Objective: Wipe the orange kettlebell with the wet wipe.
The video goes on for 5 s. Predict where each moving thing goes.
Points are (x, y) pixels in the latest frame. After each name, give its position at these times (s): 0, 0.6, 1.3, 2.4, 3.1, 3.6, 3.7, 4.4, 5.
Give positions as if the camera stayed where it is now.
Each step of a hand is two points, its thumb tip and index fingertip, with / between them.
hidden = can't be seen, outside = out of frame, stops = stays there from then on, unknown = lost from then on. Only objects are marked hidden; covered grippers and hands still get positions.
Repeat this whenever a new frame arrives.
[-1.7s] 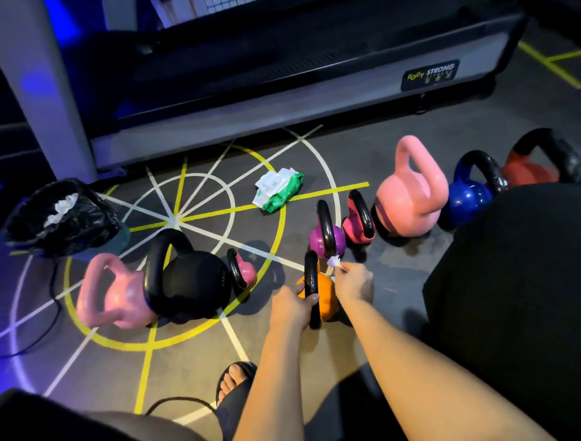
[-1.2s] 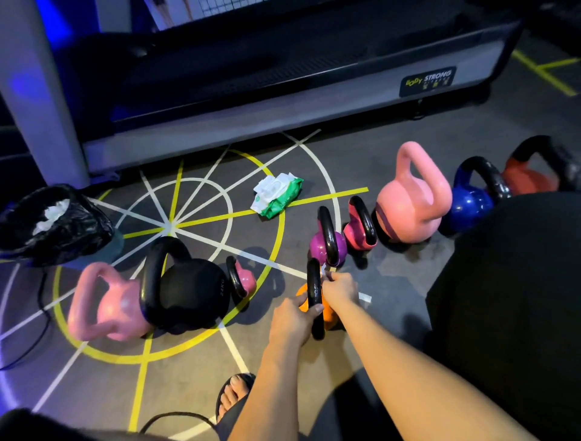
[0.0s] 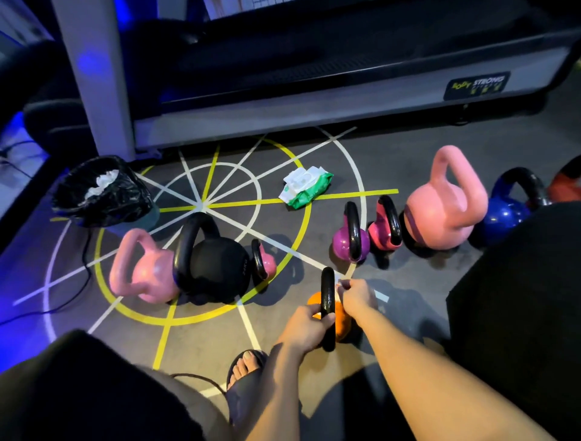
white wet wipe: (341, 286) (328, 267) (324, 276) (331, 286) (359, 330) (354, 327) (353, 322) (360, 336) (343, 314)
left hand: (336, 314)/(336, 318) (326, 310)/(321, 307) (309, 287)/(319, 296) (326, 293)/(325, 299) (331, 293)/(326, 301) (332, 292)/(327, 299) (332, 292)/(327, 298) (331, 294)/(325, 300) (321, 281)/(342, 248)
right hand: (342, 285)/(341, 280) (329, 271)/(325, 268) (327, 279)/(321, 280) (328, 292)/(329, 287) (348, 313)/(344, 331) (346, 310)/(343, 322) (347, 312)/(343, 316) (353, 338)/(347, 323) (333, 317)/(349, 331)

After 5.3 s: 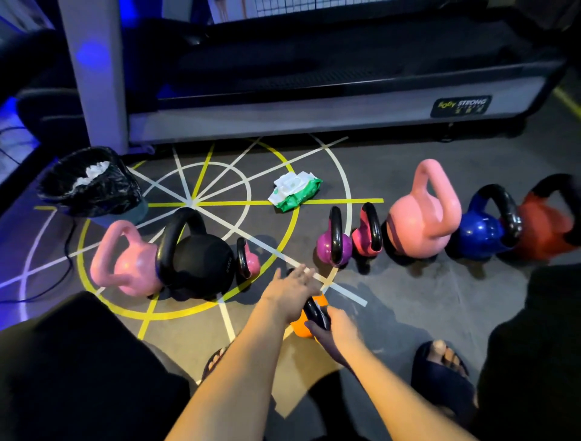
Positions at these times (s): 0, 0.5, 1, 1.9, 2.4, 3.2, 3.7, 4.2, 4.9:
orange kettlebell with black handle: (310, 314) (311, 312) (301, 308) (300, 303) (300, 302) (295, 305) (295, 308) stops
white wet wipe: (328, 304) (341, 289) (354, 275) (330, 272) (315, 266) (299, 259) (293, 259) (292, 262) (294, 283)
left hand: (296, 299)/(320, 286) (311, 307)/(311, 290) (303, 280)/(293, 295) (298, 280)/(283, 268) (299, 283)/(289, 267) (295, 283)/(288, 266) (292, 282)/(287, 263) (292, 281)/(282, 268) (292, 292)/(300, 299)
right hand: (301, 326)/(313, 320) (315, 313)/(320, 302) (354, 278)/(352, 283) (335, 270)/(332, 271) (317, 271)/(312, 267) (296, 262)/(292, 267) (292, 261)/(289, 263) (291, 260)/(286, 268) (297, 278)/(292, 296)

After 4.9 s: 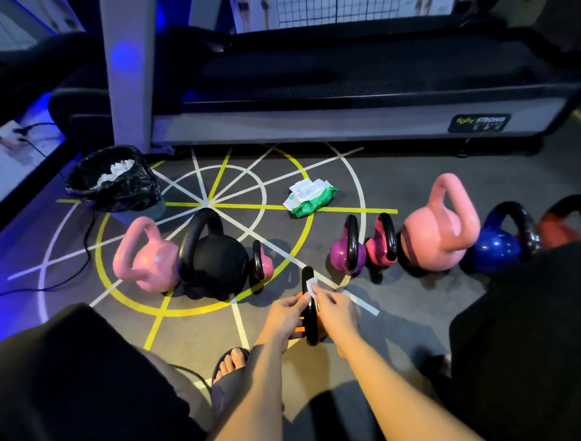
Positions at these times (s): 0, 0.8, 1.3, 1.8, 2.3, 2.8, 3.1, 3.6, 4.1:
white wet wipe: (312, 286) (316, 302) (320, 312) (324, 336) (326, 344) (321, 338) (326, 305) (355, 284) (341, 257)
left hand: (308, 296)/(316, 303) (309, 294)/(315, 301) (312, 295)/(316, 301) (311, 296)/(313, 300) (311, 296)/(313, 300) (310, 294)/(310, 298) (312, 293)/(315, 303) (311, 281)/(316, 295) (290, 273)/(309, 294)
right hand: (315, 282)/(309, 300) (315, 303)/(314, 299) (324, 321)/(320, 309) (323, 333)/(316, 326) (327, 337)/(319, 335) (321, 337)/(315, 334) (333, 302)/(329, 307) (364, 270)/(345, 264) (350, 244)/(338, 243)

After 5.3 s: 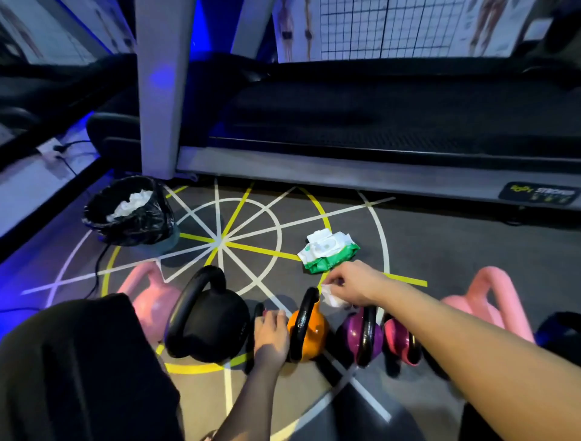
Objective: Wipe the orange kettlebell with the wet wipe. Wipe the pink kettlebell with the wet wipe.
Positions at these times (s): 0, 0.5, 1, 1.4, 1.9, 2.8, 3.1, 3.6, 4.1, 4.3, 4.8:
white wet wipe: (332, 296) (319, 320) (336, 326) (283, 295) (395, 114) outside outside (270, 118) (281, 107) (281, 146) (308, 92)
small pink 2 kg kettlebell with black handle: (261, 320) (262, 327) (276, 388) (263, 327) (348, 280) (292, 193) (247, 164) (228, 153) (255, 150) (261, 149) (270, 151)
left hand: (282, 313)/(285, 321) (271, 324)/(258, 325) (281, 371)/(271, 380) (265, 303)/(255, 334) (353, 151)/(369, 208) (189, 139)/(270, 144) (169, 130)/(208, 120) (174, 148)/(194, 135) (214, 143)/(231, 142) (224, 149)/(231, 144) (234, 149)/(246, 139)
right hand: (333, 286)/(323, 287) (314, 307)/(313, 316) (334, 347)/(332, 320) (292, 298)/(279, 291) (414, 97)/(398, 182) outside outside/(287, 27) (270, 140)/(259, 139) (276, 99)/(258, 108) (283, 151)/(284, 174) (313, 96)/(304, 82)

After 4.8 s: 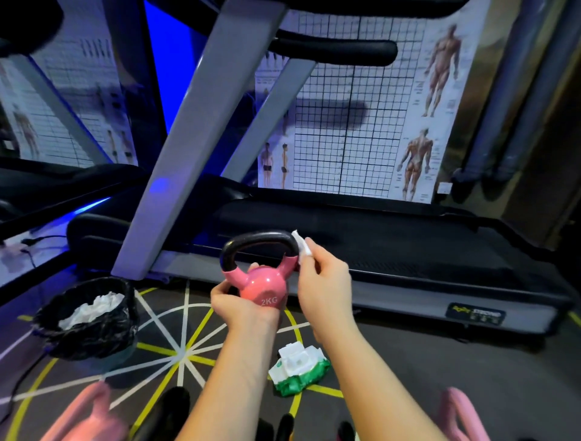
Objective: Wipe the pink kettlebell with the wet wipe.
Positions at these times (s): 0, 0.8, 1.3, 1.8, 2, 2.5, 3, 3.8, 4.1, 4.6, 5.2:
white wet wipe: (301, 244) (318, 239) (313, 238) (305, 242) (315, 249) (321, 255) (304, 246) (288, 261) (280, 267) (283, 261) (272, 271)
small pink 2 kg kettlebell with black handle: (262, 275) (285, 277) (283, 274) (279, 277) (283, 279) (289, 282) (290, 284) (286, 292) (283, 294) (282, 294) (274, 302)
left hand: (238, 276)/(248, 268) (258, 269)/(273, 265) (258, 267)/(270, 264) (252, 265)/(262, 264) (256, 263)/(264, 267) (265, 265)/(274, 270) (269, 266)/(276, 270) (252, 266)/(278, 275) (242, 272)/(249, 267) (234, 270)/(234, 267) (238, 274)/(228, 269)
right hand: (306, 248)/(298, 235) (323, 242)/(314, 242) (327, 252)/(319, 232) (321, 260)/(309, 237) (329, 261)/(319, 243) (335, 266)/(322, 247) (324, 261)/(308, 240) (310, 275)/(283, 262) (301, 272)/(281, 277) (299, 275)/(279, 274) (283, 280)/(264, 286)

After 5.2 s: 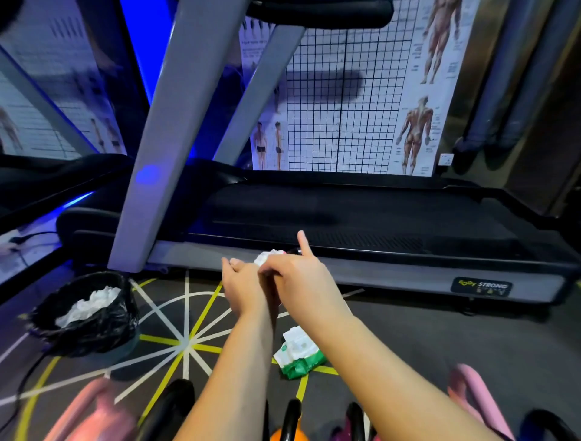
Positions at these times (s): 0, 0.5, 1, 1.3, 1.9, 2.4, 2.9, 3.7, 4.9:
white wet wipe: (268, 258) (323, 251) (327, 268) (329, 248) (305, 247) (277, 273) (273, 279) (252, 285) (286, 267)
small pink 2 kg kettlebell with black handle: (273, 289) (287, 278) (313, 294) (316, 280) (300, 272) (285, 270) (278, 272) (260, 270) (274, 275)
left hand: (232, 263)/(222, 258) (251, 252)/(260, 262) (305, 248)/(317, 283) (302, 236)/(327, 266) (270, 237)/(308, 254) (253, 243)/(289, 252) (256, 253)/(290, 265) (252, 247)/(267, 255) (256, 238)/(270, 253)
right hand: (281, 267)/(260, 274) (333, 250)/(323, 237) (341, 257)/(341, 254) (339, 236)/(335, 242) (312, 249)/(312, 242) (294, 270)/(288, 270) (294, 280)/(287, 284) (283, 286)/(264, 285) (303, 264)/(292, 266)

